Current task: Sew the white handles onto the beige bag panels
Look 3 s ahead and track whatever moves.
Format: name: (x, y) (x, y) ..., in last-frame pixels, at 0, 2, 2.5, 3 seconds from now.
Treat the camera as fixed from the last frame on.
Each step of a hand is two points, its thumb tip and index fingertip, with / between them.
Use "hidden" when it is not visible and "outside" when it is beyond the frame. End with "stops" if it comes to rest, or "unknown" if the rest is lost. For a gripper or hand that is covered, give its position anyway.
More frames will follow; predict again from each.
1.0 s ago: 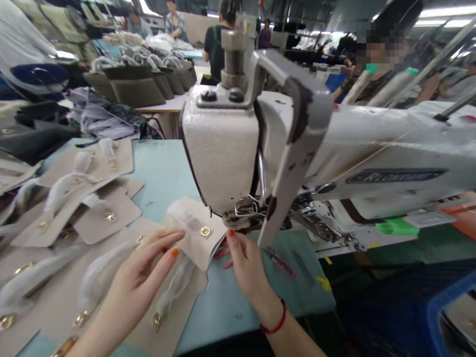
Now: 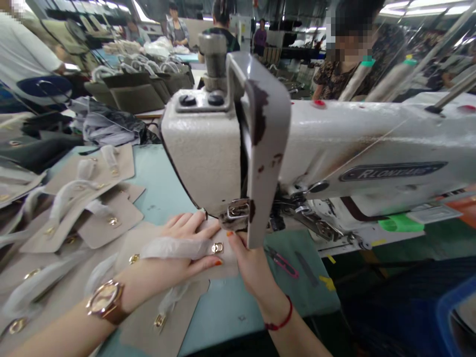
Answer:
beige bag panel with white handle: (177, 250) (181, 238) (181, 237) (171, 242)
right hand: (231, 233)/(228, 247) (227, 226)/(221, 244) (228, 226)/(220, 244) (241, 279)/(238, 292)

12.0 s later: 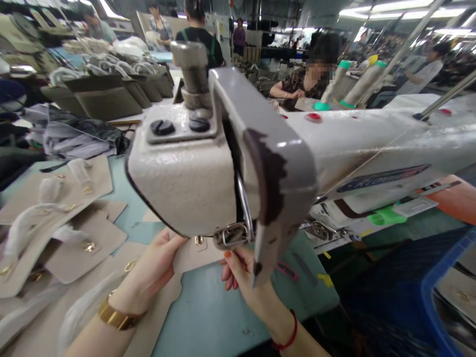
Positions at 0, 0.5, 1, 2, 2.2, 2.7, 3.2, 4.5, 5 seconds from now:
beige bag panel with white handle: (151, 215) (151, 215) (151, 215) (151, 215) (151, 215) (151, 215) hidden (183, 204) (151, 221)
beige bag panel with white handle: (195, 248) (191, 237) (189, 233) (185, 232) (181, 227) (174, 230) (167, 262) (181, 275) (181, 275)
pink thread snips: (288, 271) (288, 271) (288, 271) (288, 271) (288, 271) (288, 271) (288, 271) (287, 267) (206, 249)
left hand: (199, 238)/(188, 238) (195, 235)/(194, 231) (203, 250)/(193, 274) (202, 239)/(191, 260) (200, 238)/(185, 262) (200, 253)/(194, 282) (216, 270)/(221, 293) (173, 212)/(174, 217) (112, 239)/(128, 236)
right hand: (227, 249)/(221, 269) (228, 247)/(222, 264) (225, 250)/(217, 265) (220, 238)/(207, 261) (218, 237)/(206, 260) (218, 242)/(212, 267) (222, 242)/(228, 276) (292, 268)/(285, 262) (206, 247)/(213, 247)

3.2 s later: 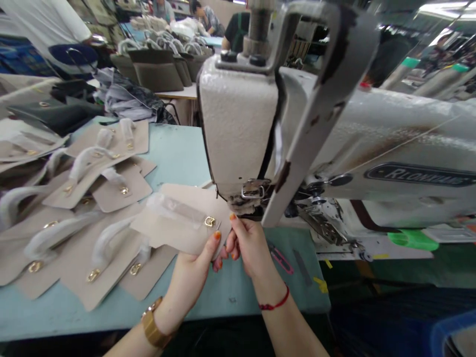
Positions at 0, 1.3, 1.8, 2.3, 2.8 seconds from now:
beige bag panel with white handle: hidden (205, 173) (176, 179) (189, 132) hidden
beige bag panel with white handle: (181, 218) (189, 234) stops
pink thread snips: (280, 258) (285, 259) (215, 215) (283, 275) (288, 260)
left hand: (221, 234)/(221, 256) (194, 178)/(194, 183) (145, 184)/(156, 187) (179, 134)/(182, 129) unknown
right hand: (231, 214)/(229, 244) (290, 259)/(284, 253) (217, 214)/(221, 218) (277, 273)/(273, 281) (250, 235)/(238, 240)

